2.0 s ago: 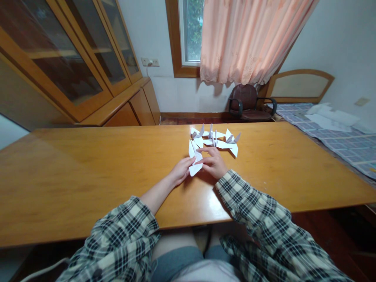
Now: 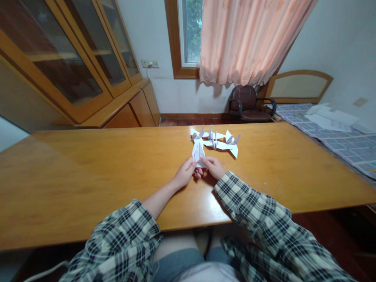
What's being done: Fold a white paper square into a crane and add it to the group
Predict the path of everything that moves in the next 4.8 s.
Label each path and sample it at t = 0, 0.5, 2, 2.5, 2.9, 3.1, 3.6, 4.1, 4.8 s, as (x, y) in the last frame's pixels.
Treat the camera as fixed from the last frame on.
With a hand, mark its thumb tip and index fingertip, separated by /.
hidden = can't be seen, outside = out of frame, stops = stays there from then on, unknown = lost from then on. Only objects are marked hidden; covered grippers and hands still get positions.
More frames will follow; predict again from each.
left hand: (199, 161)/(200, 165) (205, 167)/(203, 168) (203, 167)/(202, 168) (205, 168)/(203, 168) (204, 166)/(201, 166) (204, 167)/(201, 166) (203, 166)/(201, 166) (202, 163)/(200, 161) (200, 162)/(200, 161)
right hand: (201, 158)/(201, 171) (203, 155)/(204, 163) (211, 149)/(209, 159) (206, 153)/(208, 161) (203, 155)/(207, 164) (203, 155)/(207, 165) (201, 158)/(204, 164) (203, 157)/(204, 154) (206, 159)/(202, 160)

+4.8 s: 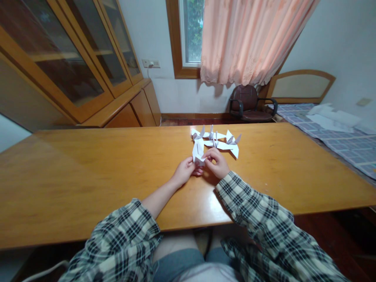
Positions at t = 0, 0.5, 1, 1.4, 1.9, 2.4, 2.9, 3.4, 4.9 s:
left hand: (201, 162)/(200, 161) (197, 162)/(198, 157) (200, 163)/(200, 160) (198, 160)/(198, 162) (195, 158)/(197, 161) (194, 159)/(192, 159) (202, 166)/(197, 161) (199, 163)/(200, 159) (197, 162)/(194, 156)
right hand: (206, 160)/(203, 160) (205, 163)/(201, 166) (205, 161)/(201, 161) (207, 153)/(205, 150) (199, 162)/(200, 163) (198, 164)/(199, 165) (199, 165)/(200, 164) (199, 166)/(198, 164) (198, 162)/(197, 158)

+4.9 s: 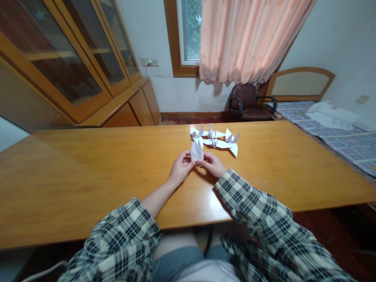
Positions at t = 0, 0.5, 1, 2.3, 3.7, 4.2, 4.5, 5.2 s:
partly folded white paper crane: (197, 153) (197, 153) (197, 154) (199, 166) (197, 154) (197, 154) (197, 153) (196, 157)
left hand: (196, 161)/(193, 155) (196, 161)/(191, 154) (198, 162)/(196, 157) (198, 161)/(199, 165) (200, 163)/(199, 163) (201, 163)/(199, 163) (200, 160)/(199, 162) (199, 160)/(201, 158)
right hand: (197, 161)/(196, 157) (198, 161)/(200, 153) (199, 160)/(200, 160) (199, 161)/(198, 166) (201, 157)/(203, 154) (202, 158)/(202, 160) (204, 160)/(201, 161) (201, 161)/(196, 162)

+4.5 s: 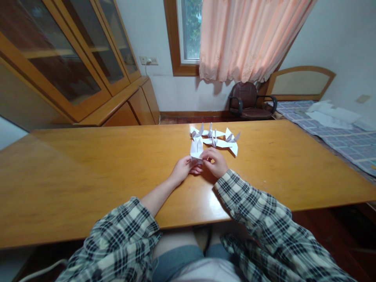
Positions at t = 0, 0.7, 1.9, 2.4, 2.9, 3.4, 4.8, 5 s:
left hand: (200, 159)/(199, 162) (199, 159)/(201, 157) (198, 159)/(200, 161) (192, 156)/(195, 160) (195, 158)/(198, 160) (196, 159)/(198, 158) stops
right hand: (204, 160)/(201, 160) (201, 160)/(196, 161) (202, 160)/(195, 158) (201, 165)/(193, 161) (201, 154)/(204, 161) (199, 156)/(202, 162) (196, 162)/(201, 163) (199, 160)/(197, 161)

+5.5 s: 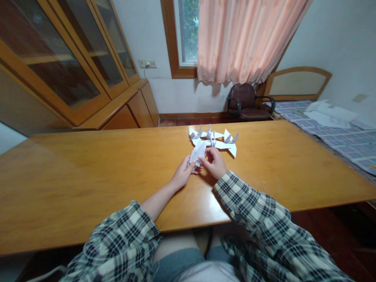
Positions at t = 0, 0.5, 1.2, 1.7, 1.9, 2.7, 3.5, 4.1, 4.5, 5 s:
partly folded white paper crane: (198, 154) (198, 161) (196, 161) (196, 161) (195, 161) (197, 160) (197, 162) (201, 166) (204, 170) (203, 173)
left hand: (197, 161)/(198, 159) (200, 165)/(200, 164) (198, 162)/(199, 161) (198, 162)/(198, 160) (194, 160)/(196, 159) (196, 161)/(197, 160) (195, 161)/(195, 164) (196, 162)/(198, 166) (201, 166)/(198, 174) (194, 160)/(196, 158)
right hand: (200, 157)/(203, 154) (202, 156)/(201, 152) (201, 160)/(199, 158) (199, 162)/(195, 164) (200, 163)/(194, 162) (203, 154)/(203, 153) (198, 158)/(204, 164) (198, 160)/(199, 165) (198, 159)/(195, 160) (194, 166)/(193, 169)

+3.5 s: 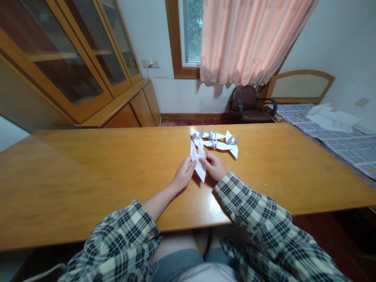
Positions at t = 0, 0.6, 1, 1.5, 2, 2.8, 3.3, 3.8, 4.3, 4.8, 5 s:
partly folded white paper crane: (199, 162) (202, 166) (205, 171) (204, 173) (206, 176) (206, 173) stops
left hand: (197, 162)/(196, 164) (198, 163)/(200, 166) (202, 167)/(199, 174) (196, 160)/(198, 158) (195, 162)/(195, 161) (196, 164)/(197, 163) (196, 161)/(196, 162) (197, 163)/(198, 163) (196, 159)/(195, 161) (199, 162)/(198, 166) (198, 162)/(199, 165)
right hand: (200, 158)/(205, 165) (200, 161)/(200, 166) (199, 160)/(196, 161) (195, 166)/(194, 170) (198, 164)/(192, 169) (199, 161)/(196, 164) (199, 158)/(196, 162) (199, 159)/(196, 158) (200, 158)/(197, 158) (199, 159)/(199, 160) (199, 158)/(200, 161)

